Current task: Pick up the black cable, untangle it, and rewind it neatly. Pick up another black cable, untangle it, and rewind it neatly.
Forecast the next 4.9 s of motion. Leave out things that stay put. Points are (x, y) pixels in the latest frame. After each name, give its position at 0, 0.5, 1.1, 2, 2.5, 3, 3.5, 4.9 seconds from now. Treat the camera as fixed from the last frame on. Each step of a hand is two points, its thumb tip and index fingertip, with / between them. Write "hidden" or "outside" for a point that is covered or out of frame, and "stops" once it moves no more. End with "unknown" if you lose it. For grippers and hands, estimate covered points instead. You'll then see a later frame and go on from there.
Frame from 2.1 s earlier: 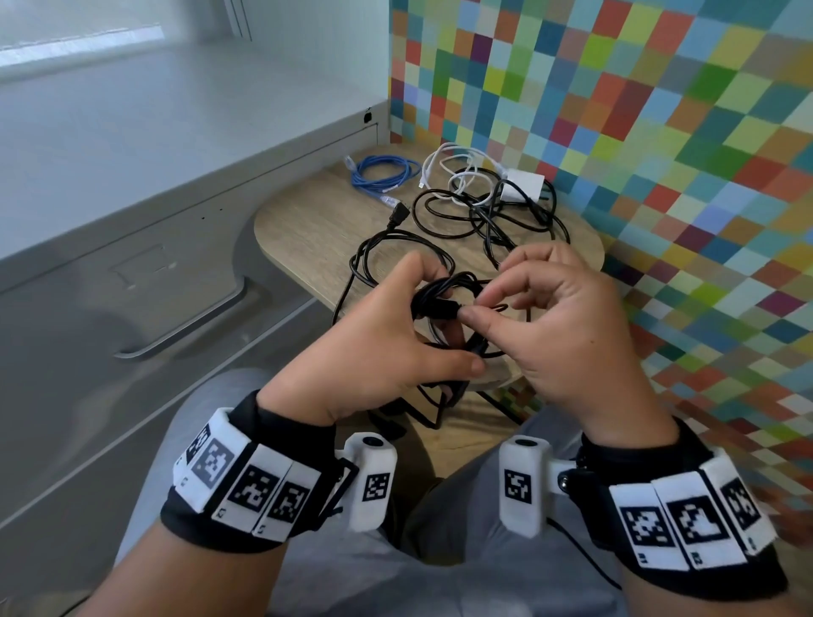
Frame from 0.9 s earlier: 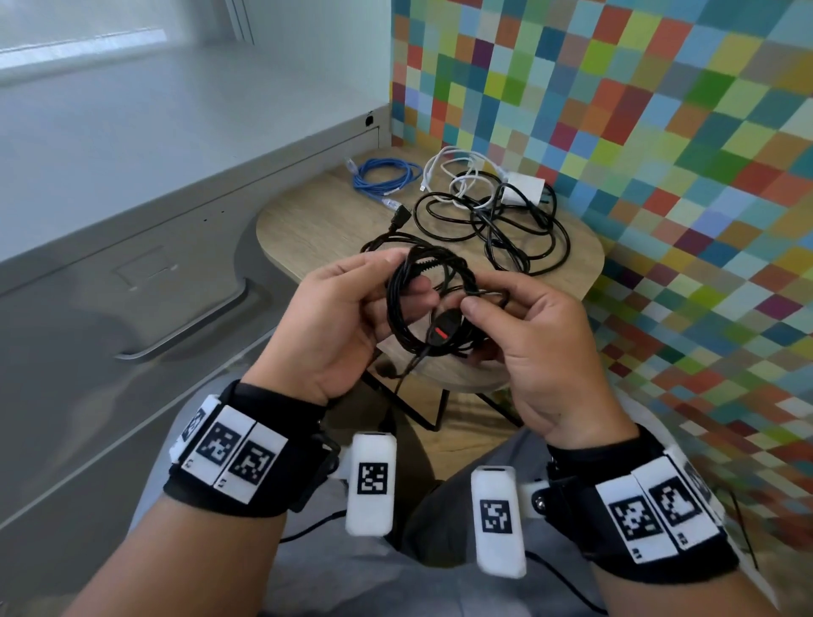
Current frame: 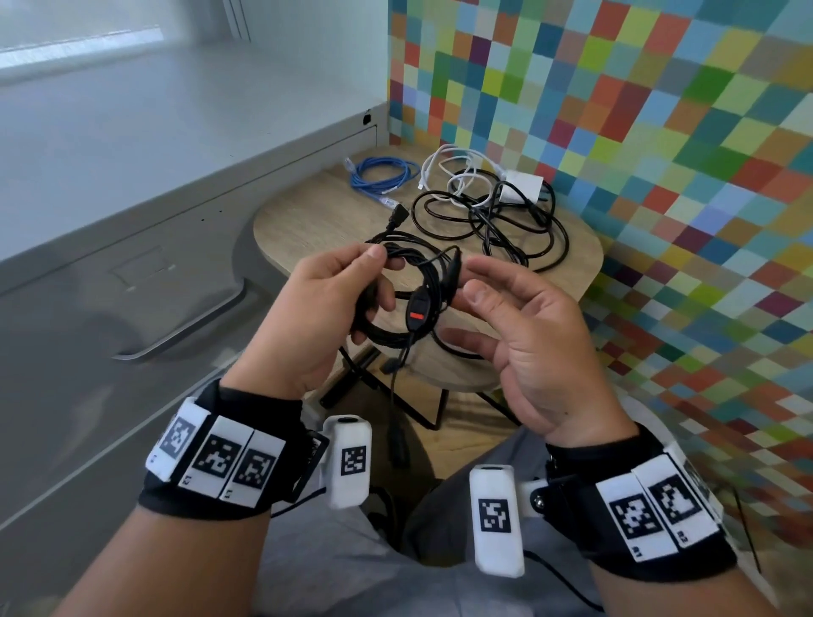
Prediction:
black cable with red inline switch: (406, 298) (292, 210) (297, 196) (301, 169) (391, 279) (401, 333) (376, 327) (405, 334)
left hand: (374, 249)/(398, 268) (263, 180)/(282, 189) (275, 198)/(255, 169) (297, 175)/(300, 197) (388, 275)/(389, 278) (385, 309)/(406, 312) (371, 291)/(394, 303) (396, 334)/(400, 293)
right hand: (474, 293)/(468, 265) (423, 306)/(416, 275) (413, 324)/(409, 295) (428, 320)/(422, 292) (424, 262)/(413, 268) (436, 301)/(433, 241) (399, 341)/(390, 345) (459, 301)/(417, 296)

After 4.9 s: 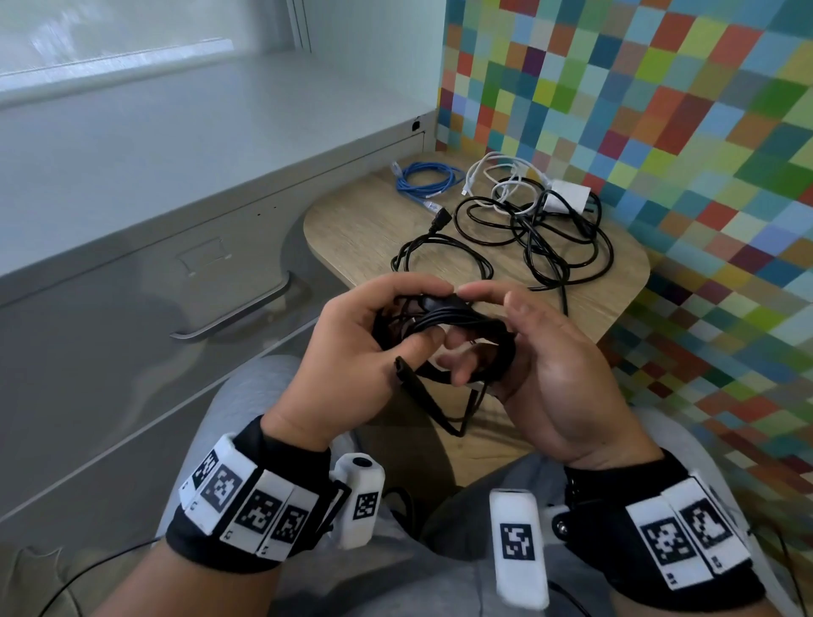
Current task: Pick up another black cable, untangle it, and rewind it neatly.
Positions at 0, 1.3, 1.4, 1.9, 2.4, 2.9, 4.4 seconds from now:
black cable with red inline switch: (445, 331) (477, 308) (461, 311) (438, 323) (439, 327) (440, 346) (432, 359)
left hand: (436, 331)/(443, 291) (427, 292)/(416, 307) (458, 309)/(456, 317) (412, 305)/(426, 331) (405, 288)/(424, 333) (421, 292)/(424, 352) (422, 316)/(428, 357)
right hand: (501, 303)/(459, 295) (449, 328)/(457, 298) (442, 329)/(440, 302) (502, 301)/(491, 289) (476, 330)/(478, 310) (471, 324)/(440, 303) (453, 325)/(441, 310)

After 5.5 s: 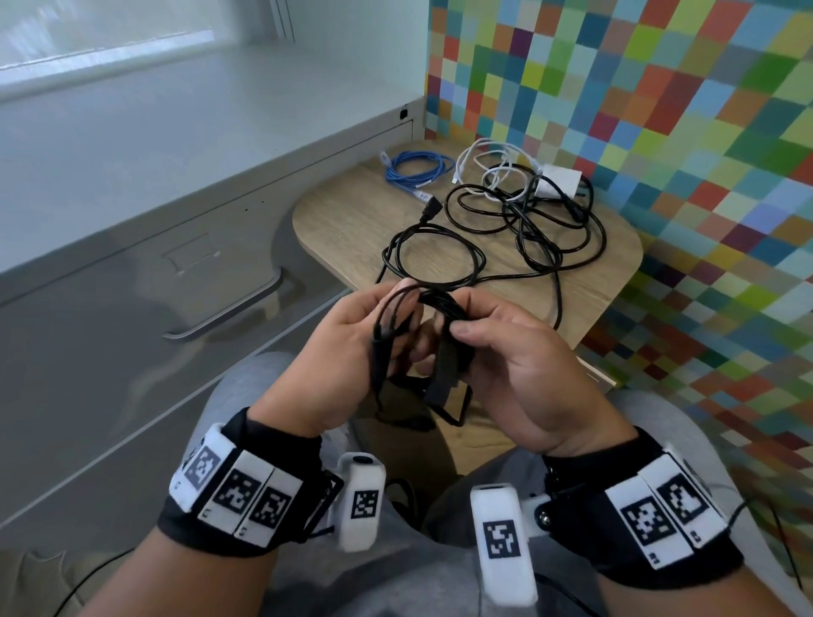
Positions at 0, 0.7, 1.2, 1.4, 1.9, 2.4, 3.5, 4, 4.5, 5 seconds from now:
black cable with red inline switch: (422, 337) (429, 332) (452, 324) (462, 316) (458, 311) (439, 321) (441, 326) (441, 339) (473, 317) (496, 305)
left hand: (416, 283)/(417, 325) (407, 278)/(438, 321) (396, 273)/(414, 300) (434, 298)/(436, 313) (462, 331)/(429, 293) (437, 308)/(414, 307) (402, 318)/(435, 288) (393, 298)/(407, 256) (380, 297)/(386, 328) (409, 329)/(421, 331)
right hand: (452, 326)/(433, 317) (458, 313)/(448, 294) (484, 302)/(476, 280) (494, 289)/(485, 272) (492, 289)/(483, 271) (471, 299)/(462, 278) (473, 305)/(464, 283) (475, 315)/(461, 294) (500, 287)/(496, 272) (526, 273)/(529, 253)

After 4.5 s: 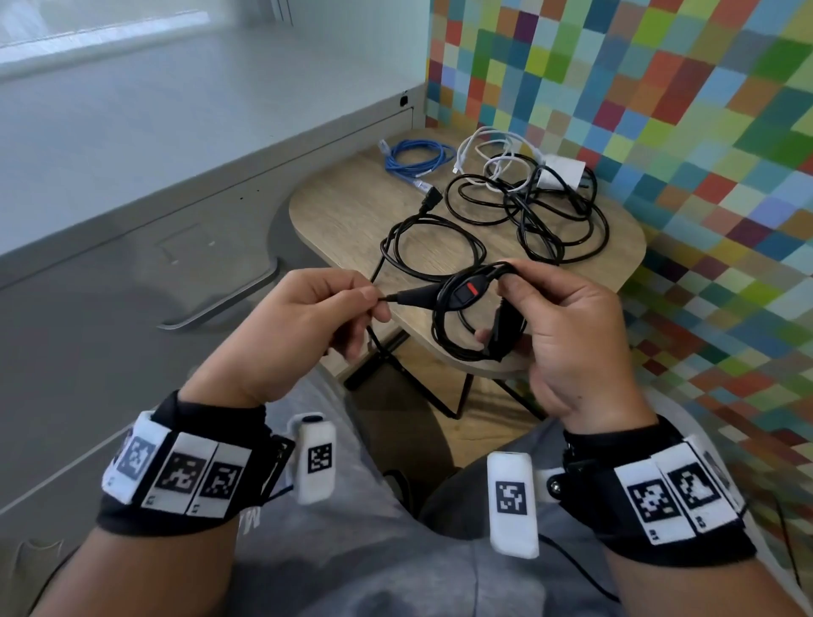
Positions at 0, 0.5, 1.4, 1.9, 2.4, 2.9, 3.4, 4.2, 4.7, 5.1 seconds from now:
black cable with red inline switch: (473, 310) (497, 299) (483, 291) (458, 290) (453, 299) (455, 301) (438, 306) (454, 301) (468, 297) (468, 296)
left hand: (378, 289)/(383, 321) (407, 322)/(419, 324) (441, 310)/(440, 313) (425, 299)/(419, 280) (431, 303)/(413, 280) (435, 300)/(438, 289) (429, 302)/(418, 291) (401, 283)/(422, 296) (406, 300)/(414, 297) (381, 310)/(413, 303)
right hand: (501, 280)/(496, 265) (528, 266)/(531, 245) (519, 266)/(520, 254) (499, 275)/(487, 262) (489, 284)/(483, 264) (496, 281)/(486, 260) (478, 290)/(471, 273) (498, 283)/(493, 268) (513, 276)/(514, 262) (509, 281)/(506, 263)

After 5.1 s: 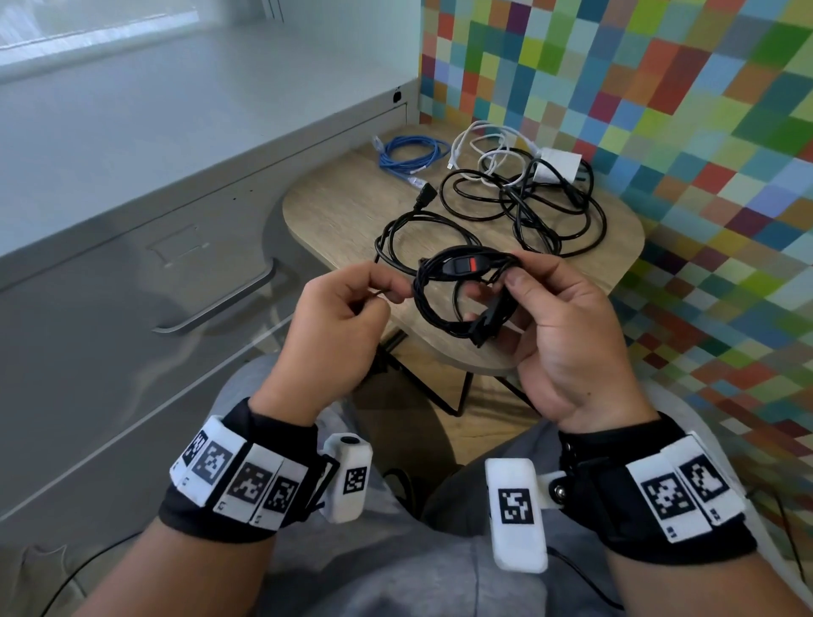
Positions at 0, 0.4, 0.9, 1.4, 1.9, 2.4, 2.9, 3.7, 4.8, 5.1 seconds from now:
black cable with red inline switch: (462, 293) (454, 298) (406, 263) (346, 196) (354, 184) stops
black HDMI cable: (424, 238) (424, 238) (424, 238) (424, 238) (424, 238) (442, 250) (451, 284) (417, 314) (445, 326) (422, 284)
left hand: (376, 308)/(408, 301) (419, 298)/(413, 280) (370, 265)/(369, 248) (330, 197)/(326, 193) (359, 189)/(360, 180) (397, 235)/(396, 200) (420, 264)/(447, 246) (420, 276)/(433, 264) (367, 224)/(382, 260) (204, 175)/(241, 212)
right hand: (505, 276)/(501, 258) (489, 277)/(490, 258) (484, 285)/(485, 258) (470, 296)/(460, 290) (470, 296)/(462, 292) (471, 296)/(464, 288) (475, 284)/(497, 226) (476, 292)/(479, 273) (474, 298)/(478, 268) (495, 291)/(494, 259)

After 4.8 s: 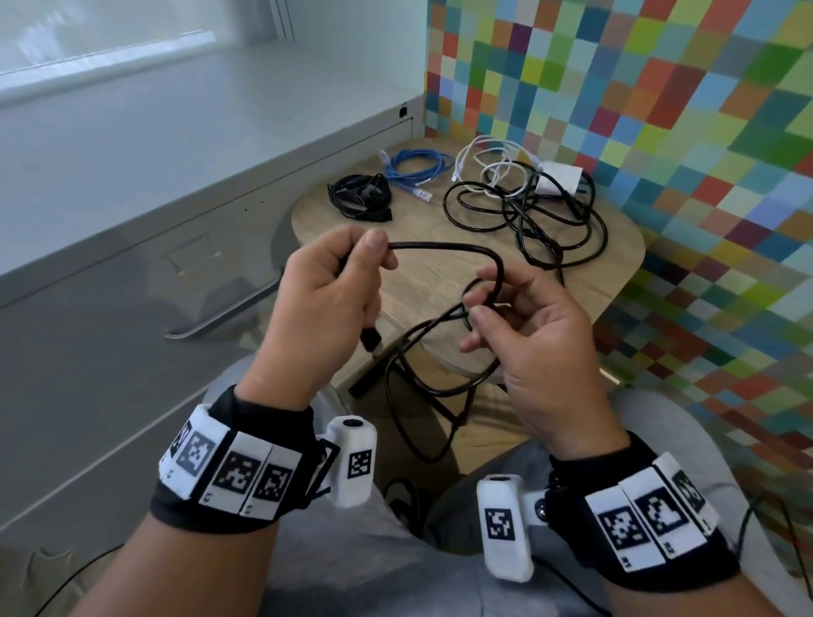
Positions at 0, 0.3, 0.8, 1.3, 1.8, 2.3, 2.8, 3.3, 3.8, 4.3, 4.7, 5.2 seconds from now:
black HDMI cable: (445, 331) (424, 292) (446, 328) (432, 308) (428, 325) (417, 335) (380, 341) (395, 285) (429, 312) (416, 277) (428, 231) (372, 220)
left hand: (373, 235)/(387, 269) (221, 189)/(254, 223) (408, 299)/(428, 292) (363, 248)/(367, 264) (381, 251)/(392, 292) (381, 265)/(395, 286) (220, 193)/(247, 219) (353, 210)/(327, 272) (426, 278)/(427, 337) (419, 303)/(444, 329) (321, 211)/(367, 241) (187, 182)/(245, 172)
right hand: (476, 306)/(479, 277) (497, 300)/(495, 268) (500, 299)/(482, 283) (482, 291)/(467, 304) (488, 302)/(474, 290) (488, 303)/(471, 300) (470, 319)/(465, 362) (438, 340)/(421, 324) (442, 328)/(434, 323) (468, 312)/(471, 274) (477, 298)/(478, 294) (472, 309)/(461, 293)

